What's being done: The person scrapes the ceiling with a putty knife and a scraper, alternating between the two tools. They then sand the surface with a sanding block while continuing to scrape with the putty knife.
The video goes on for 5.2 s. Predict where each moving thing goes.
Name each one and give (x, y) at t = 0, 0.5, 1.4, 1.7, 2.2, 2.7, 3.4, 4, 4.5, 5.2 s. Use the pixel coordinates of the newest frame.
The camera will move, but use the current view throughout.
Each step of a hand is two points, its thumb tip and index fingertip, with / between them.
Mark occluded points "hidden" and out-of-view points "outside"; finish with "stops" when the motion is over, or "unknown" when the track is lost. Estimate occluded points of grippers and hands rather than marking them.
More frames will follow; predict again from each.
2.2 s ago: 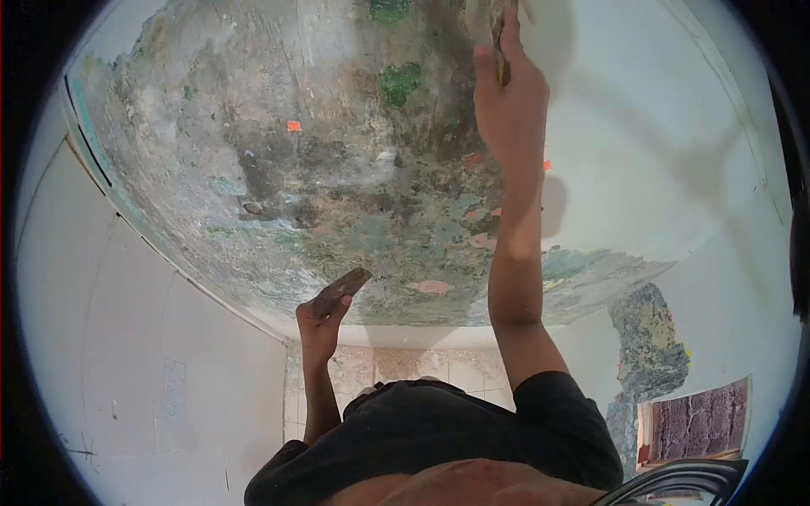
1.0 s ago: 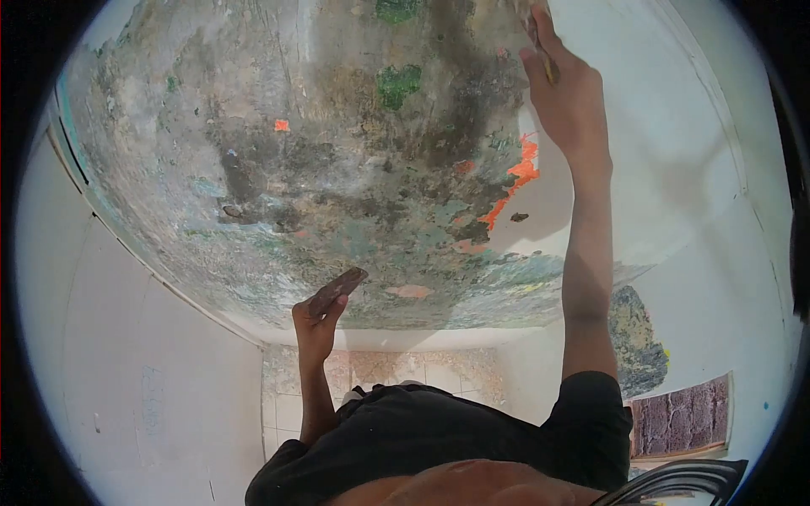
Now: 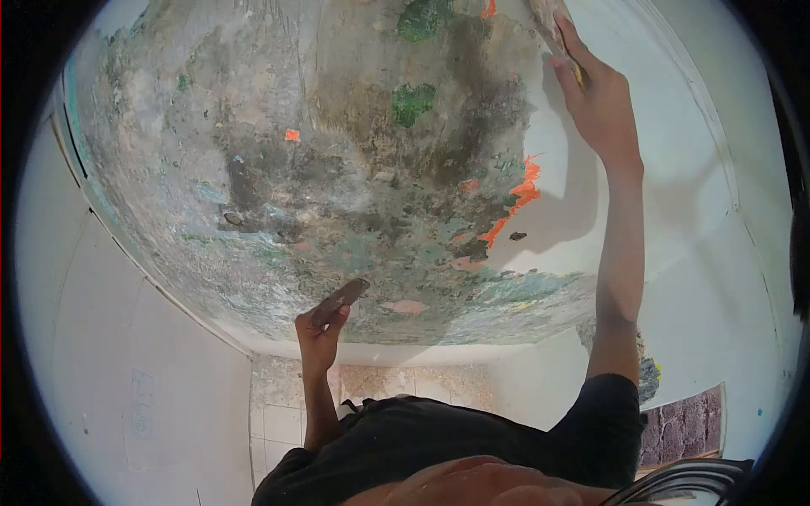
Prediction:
yellow-handled putty knife: (562, 40) (577, 39) (580, 45) (579, 42) (576, 41) (586, 122) (567, 76) (545, 88) (542, 100) (524, 93)
rusty wide metal scraper: (338, 301) (348, 303) (347, 300) (352, 301) (368, 300) (381, 305) (366, 303) (369, 312) (371, 313) (353, 318)
left hand: (345, 309)/(343, 294) (357, 307)/(356, 290) (355, 307)/(354, 288) (358, 307)/(362, 292) (377, 307)/(380, 287) (390, 311)/(396, 292) (375, 310)/(383, 292) (381, 316)/(389, 297) (386, 318)/(387, 301) (363, 324)/(372, 304)
right hand: (560, 66)/(562, 23) (575, 55)/(575, 13) (583, 64)/(575, 22) (581, 60)/(572, 18) (576, 59)/(567, 21) (600, 108)/(584, 123) (566, 51)/(566, 82) (548, 66)/(544, 96) (550, 79)/(540, 99) (533, 68)/(532, 99)

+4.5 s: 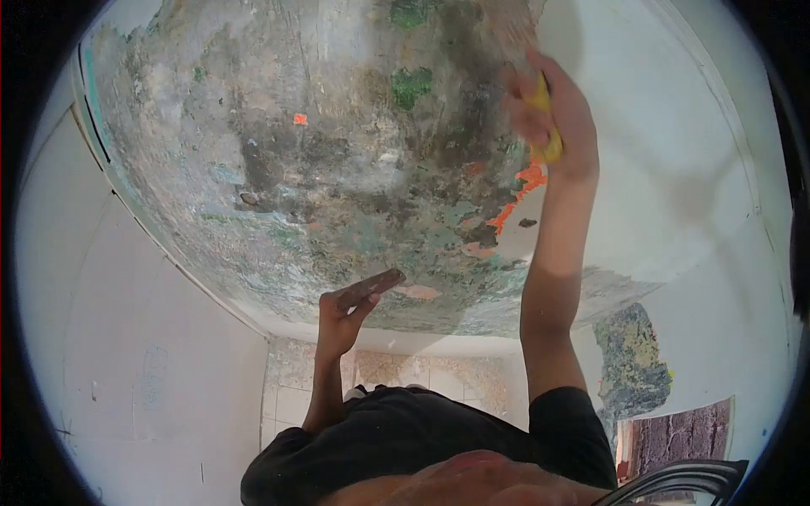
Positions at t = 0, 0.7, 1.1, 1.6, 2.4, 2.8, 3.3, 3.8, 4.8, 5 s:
yellow-handled putty knife: (532, 76) (511, 69) (497, 80) (492, 87) (498, 73) (515, 61) (517, 67) (507, 63) (504, 61) (499, 69)
rusty wide metal scraper: (368, 288) (351, 292) (350, 294) (346, 294) (355, 296) (356, 299) (362, 305) (354, 309) (358, 302) (363, 301)
left hand: (383, 294)/(385, 278) (361, 299)/(370, 280) (360, 301)/(366, 281) (352, 301)/(358, 283) (364, 304)/(369, 288) (364, 305)/(373, 287) (373, 311)/(376, 293) (367, 316)/(367, 295) (371, 309)/(375, 291) (372, 308)/(373, 291)
right hand: (538, 55)/(531, 75) (519, 44)/(519, 75) (507, 54)/(501, 81) (502, 61)/(492, 92) (510, 51)/(501, 81) (518, 43)/(515, 72) (518, 36)/(515, 67) (505, 33)/(502, 66) (507, 34)/(503, 64) (498, 37)/(495, 66)

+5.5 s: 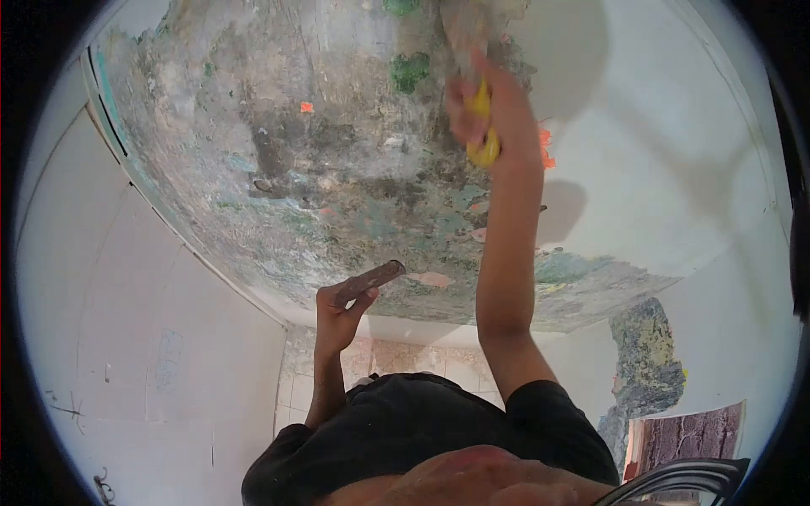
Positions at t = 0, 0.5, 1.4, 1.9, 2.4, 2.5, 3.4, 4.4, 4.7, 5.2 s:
yellow-handled putty knife: (477, 86) (450, 230) (464, 229) (396, 161) (418, 5) (420, 4) (434, 17) (437, 32) (443, 22) (414, 14)
rusty wide metal scraper: (368, 281) (412, 229) (425, 212) (494, 212) (443, 251) (452, 245) (442, 247) (427, 254) (432, 255) (433, 251)
left hand: (374, 290)/(380, 273) (422, 235)/(414, 219) (462, 274)/(465, 263) (406, 188)/(410, 153) (427, 11)/(443, 4) (432, 12)/(448, 5) (451, 16)/(463, 7) (460, 30)/(468, 19) (461, 28)/(471, 16) (435, 18)/(446, 8)
right hand: (477, 55)/(468, 84) (437, 252)/(438, 237) (449, 226)/(442, 221) (534, 229)/(503, 225) (472, 251)/(451, 258) (481, 248)/(460, 253) (471, 241)/(450, 250) (456, 245)/(437, 255) (462, 246)/(442, 255) (465, 244)/(444, 255)

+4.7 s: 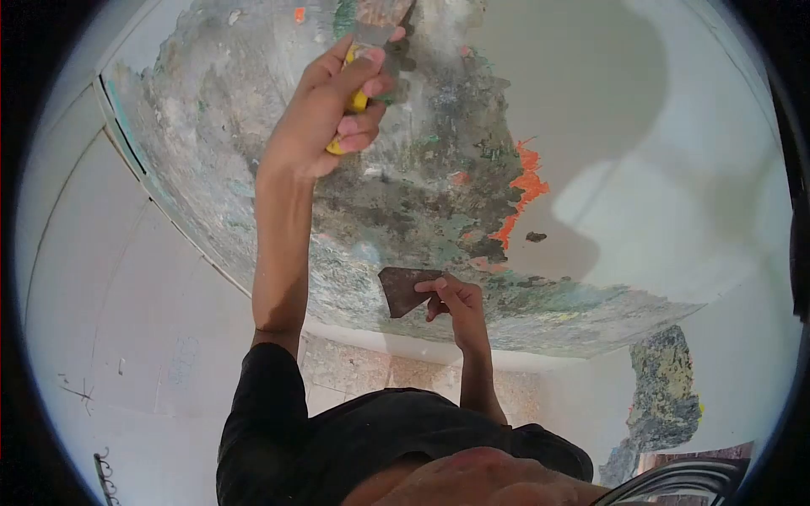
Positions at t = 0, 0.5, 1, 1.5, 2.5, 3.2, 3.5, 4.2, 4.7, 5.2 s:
yellow-handled putty knife: (364, 51) (335, 49) (345, 44) (359, 56) (372, 41) (382, 27) (376, 39) (383, 33) (361, 33) (374, 38)
rusty wide metal scraper: (409, 288) (410, 285) (402, 283) (393, 282) (397, 293) (390, 307) (387, 311) (389, 315) (382, 321) (377, 323)
left hand: (379, 54)/(402, 35) (352, 49)/(376, 31) (359, 45)/(383, 28) (382, 44)/(397, 26) (389, 33)/(407, 18) (399, 15)/outside (397, 25)/(416, 8) (399, 19)/(410, 7) (382, 19)/(400, 2) (391, 11)/(404, 0)
right hand: (440, 280)/(421, 289) (442, 278)/(422, 289) (435, 274)/(414, 284) (424, 271)/(404, 282) (431, 280)/(411, 291) (425, 292)/(403, 303) (424, 300)/(401, 310) (427, 300)/(404, 312) (419, 303)/(397, 316) (415, 308)/(394, 320)

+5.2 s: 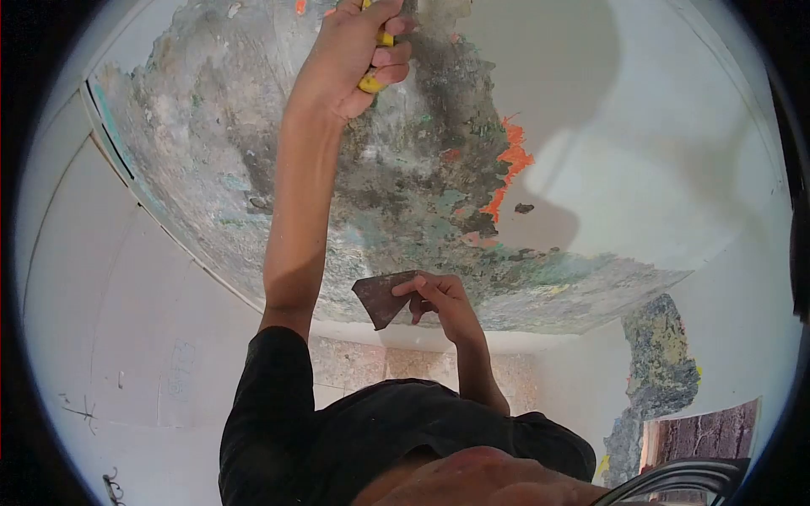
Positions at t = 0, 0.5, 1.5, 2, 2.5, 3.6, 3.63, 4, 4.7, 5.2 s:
yellow-handled putty knife: (381, 25) (377, 20) (409, 33) (438, 34) (448, 38) (382, 17) (383, 16) (298, 13) (247, 4) outside
rusty wide metal scraper: (383, 296) (379, 302) (389, 306) (386, 304) (411, 299) (384, 306) (383, 304) (377, 309) (368, 300) (356, 299)
left hand: (397, 2)/outside outside (428, 25)/(423, 28) (457, 23)/(466, 13) (468, 18)/(467, 23) outside outside outside outside outside/(372, 3)
right hand: (419, 277)/(399, 293) (414, 281)/(394, 296) (427, 287)/(405, 305) (420, 287)/(401, 300) (443, 284)/(425, 295) (415, 287)/(399, 298) (413, 288)/(396, 299) (407, 288)/(391, 304) (399, 276)/(384, 293) (381, 276)/(368, 293)

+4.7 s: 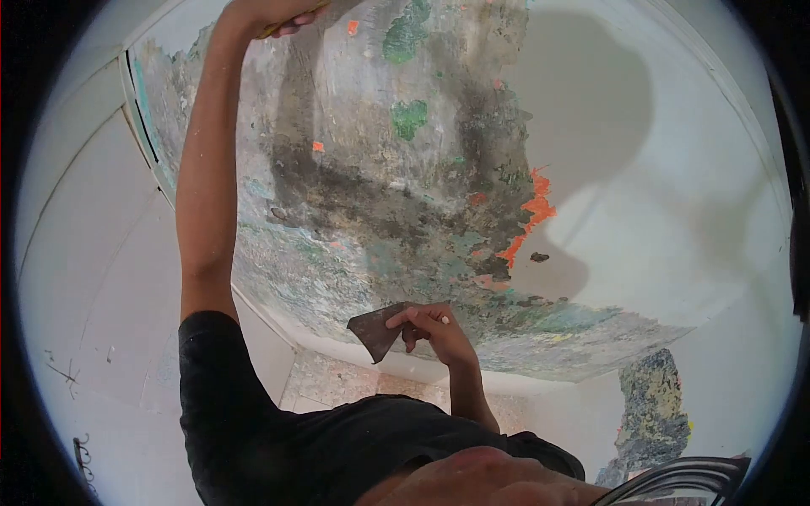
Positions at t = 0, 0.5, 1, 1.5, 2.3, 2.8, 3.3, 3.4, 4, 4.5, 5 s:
yellow-handled putty knife: (304, 15) (413, 22) (312, 57) (310, 44) (292, 48) (274, 50) (276, 53) (276, 49) (303, 54) (327, 54) (376, 77)
rusty wide metal scraper: (378, 329) (366, 326) (377, 330) (369, 333) (360, 340) (364, 335) (353, 336) (351, 334) (361, 349) (359, 362) (387, 330)
left hand: outside/(314, 6) (439, 1)/(426, 39) (315, 45)/(335, 38) (318, 25)/(339, 17) (299, 25)/(324, 16) (280, 27)/(304, 24) (283, 28)/(307, 28) (283, 22)/(306, 22) (312, 22)/(324, 33) (334, 16)/(341, 31) (380, 49)/(395, 68)
right hand: (412, 311)/(394, 325) (394, 307)/(379, 322) (408, 312)/(391, 326) (400, 311)/(383, 325) (394, 319)/(376, 333) (396, 313)/(378, 329) (387, 310)/(370, 330) (383, 307)/(367, 328) (399, 320)/(379, 342) (399, 334)/(378, 356) (415, 309)/(405, 326)

